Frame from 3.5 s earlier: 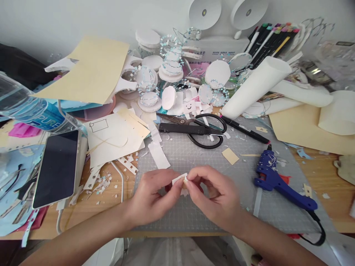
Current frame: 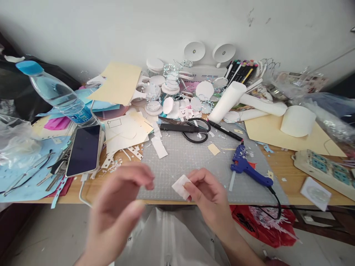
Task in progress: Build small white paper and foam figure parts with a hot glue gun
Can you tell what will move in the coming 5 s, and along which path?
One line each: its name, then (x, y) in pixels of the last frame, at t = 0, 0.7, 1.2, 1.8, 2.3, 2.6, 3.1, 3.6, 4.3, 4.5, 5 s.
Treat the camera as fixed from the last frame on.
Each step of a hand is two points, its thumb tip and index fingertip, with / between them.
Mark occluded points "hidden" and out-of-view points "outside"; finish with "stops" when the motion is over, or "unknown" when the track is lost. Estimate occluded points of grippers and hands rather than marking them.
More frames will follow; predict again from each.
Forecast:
small folded white paper piece with yellow patch: (182, 187) (175, 184) (186, 176) (196, 182) (191, 182) (178, 178) (175, 181) (177, 181) (176, 186) (177, 184) (178, 183)
right hand: (186, 183)/(188, 189) (184, 184)/(183, 188) (194, 180)/(184, 180) (215, 193)/(202, 183) (202, 183)/(196, 180) (194, 177)/(184, 174) (185, 184)/(184, 185) (187, 187)/(184, 185) (187, 180)/(188, 184) (195, 172)/(193, 179) (184, 183)/(178, 179)

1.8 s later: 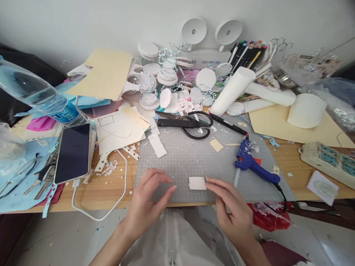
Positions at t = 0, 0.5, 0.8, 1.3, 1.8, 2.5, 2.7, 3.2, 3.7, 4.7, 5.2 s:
small folded white paper piece with yellow patch: (197, 183) (193, 184) (178, 184) (175, 190) (178, 190) (177, 195) (177, 192) (178, 190) (176, 189) (177, 183) (171, 173)
left hand: (170, 187)/(172, 184) (167, 186)/(167, 196) (170, 181)/(177, 207) (176, 195)/(183, 209) (173, 189)/(177, 186) (169, 197)/(171, 203) (169, 195)/(173, 195) (173, 186)/(179, 177) (172, 190)/(174, 173) (176, 191)/(176, 173) (170, 179)/(171, 164)
right hand: (219, 194)/(204, 185) (205, 185)/(198, 181) (196, 182)/(185, 181) (187, 192)/(186, 195) (190, 195)/(187, 195) (189, 188)/(190, 194) (198, 178)/(196, 187) (186, 189)/(179, 185) (188, 190)/(185, 187) (193, 180)/(193, 182) (251, 169)/(254, 160)

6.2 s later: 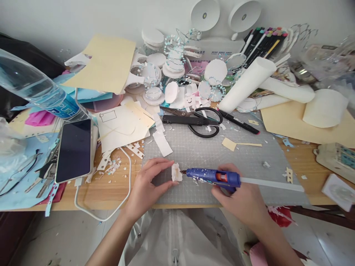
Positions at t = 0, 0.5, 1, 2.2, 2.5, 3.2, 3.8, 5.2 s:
small folded white paper piece with yellow patch: (176, 173) (177, 173) (177, 173) (177, 173) (177, 173) (176, 178) (193, 193) (192, 200)
blue hot glue gun: (216, 177) (209, 175) (210, 176) (211, 179) (235, 176) (245, 176) stops
left hand: (176, 180)/(175, 163) (175, 180)/(176, 163) (176, 180)/(176, 163) (176, 180)/(176, 163) (175, 180)/(175, 163) (176, 191)/(170, 164) (193, 214)/(184, 183) (195, 223)/(191, 182)
right hand: (216, 183)/(216, 173) (214, 180)/(214, 171) (216, 182)/(214, 173) (218, 183)/(216, 176) (224, 180)/(228, 174) (257, 185)/(258, 174) (205, 207)/(208, 214) (192, 207)/(191, 219)

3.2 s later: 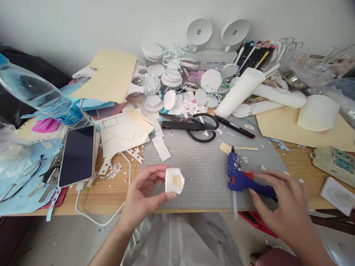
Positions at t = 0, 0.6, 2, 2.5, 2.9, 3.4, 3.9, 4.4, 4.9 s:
small folded white paper piece with yellow patch: (174, 181) (188, 195) (187, 202) (187, 196) (189, 193) (189, 198) (188, 200) stops
left hand: (174, 194)/(168, 168) (190, 217)/(180, 185) (191, 225)/(187, 185) (192, 216)/(190, 180) (184, 198)/(181, 210) (183, 198)/(180, 215) (183, 201)/(177, 216) (181, 201)/(179, 217) (177, 198)/(178, 214)
right hand: (254, 189)/(255, 178) (201, 209)/(204, 216) (188, 210)/(188, 222) (186, 204)/(187, 218) (192, 200)/(187, 212) (192, 204)/(189, 215) (196, 196)/(202, 217) (206, 204)/(192, 224) (196, 197)/(192, 223)

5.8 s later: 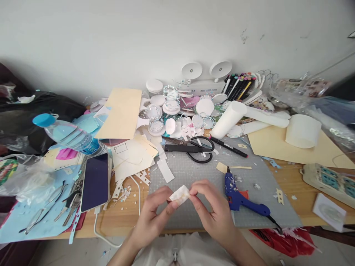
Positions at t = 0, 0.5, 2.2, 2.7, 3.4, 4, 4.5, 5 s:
small folded white paper piece with yellow patch: (180, 196) (182, 198) (174, 191) stops
blue hot glue gun: (239, 199) (239, 199) (289, 178) (286, 178) (281, 178) stops
small yellow paper rectangle: (222, 168) (222, 168) (222, 168) (222, 168) (223, 168) (210, 180) stops
left hand: (178, 202)/(177, 213) (179, 197)/(176, 212) (153, 190)/(151, 201) (146, 180)/(145, 202) (159, 191)/(160, 214) (174, 197)/(176, 203) (164, 191)/(165, 200) (155, 196)/(156, 206)
right hand: (193, 196)/(190, 198) (192, 191)/(195, 190) (294, 192)/(300, 185) unknown

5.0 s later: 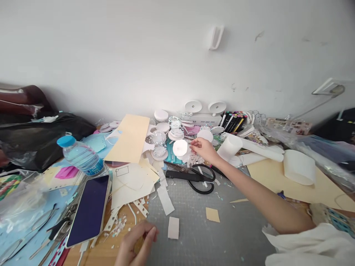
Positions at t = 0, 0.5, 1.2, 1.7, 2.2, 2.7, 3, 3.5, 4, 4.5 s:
small yellow paper rectangle: (212, 214) (212, 214) (217, 216) (231, 232) (203, 237) (202, 234) stops
white paper piece with jagged edge: (191, 146) (190, 165) (211, 244) (201, 233) (204, 228) stops
left hand: (156, 231)/(155, 245) (169, 216)/(169, 195) (208, 243)/(210, 244) (199, 260)/(203, 243) outside/(205, 254) outside/(203, 249) outside/(204, 250) outside/(204, 245) stops
right hand: (188, 145)/(187, 142) (203, 162)/(205, 161) (219, 224)/(216, 213) (237, 236)/(231, 230) (212, 246)/(202, 238) (212, 248)/(203, 236) (210, 246)/(202, 235) (219, 234)/(212, 227) (215, 229)/(210, 219) (214, 229)/(213, 228)

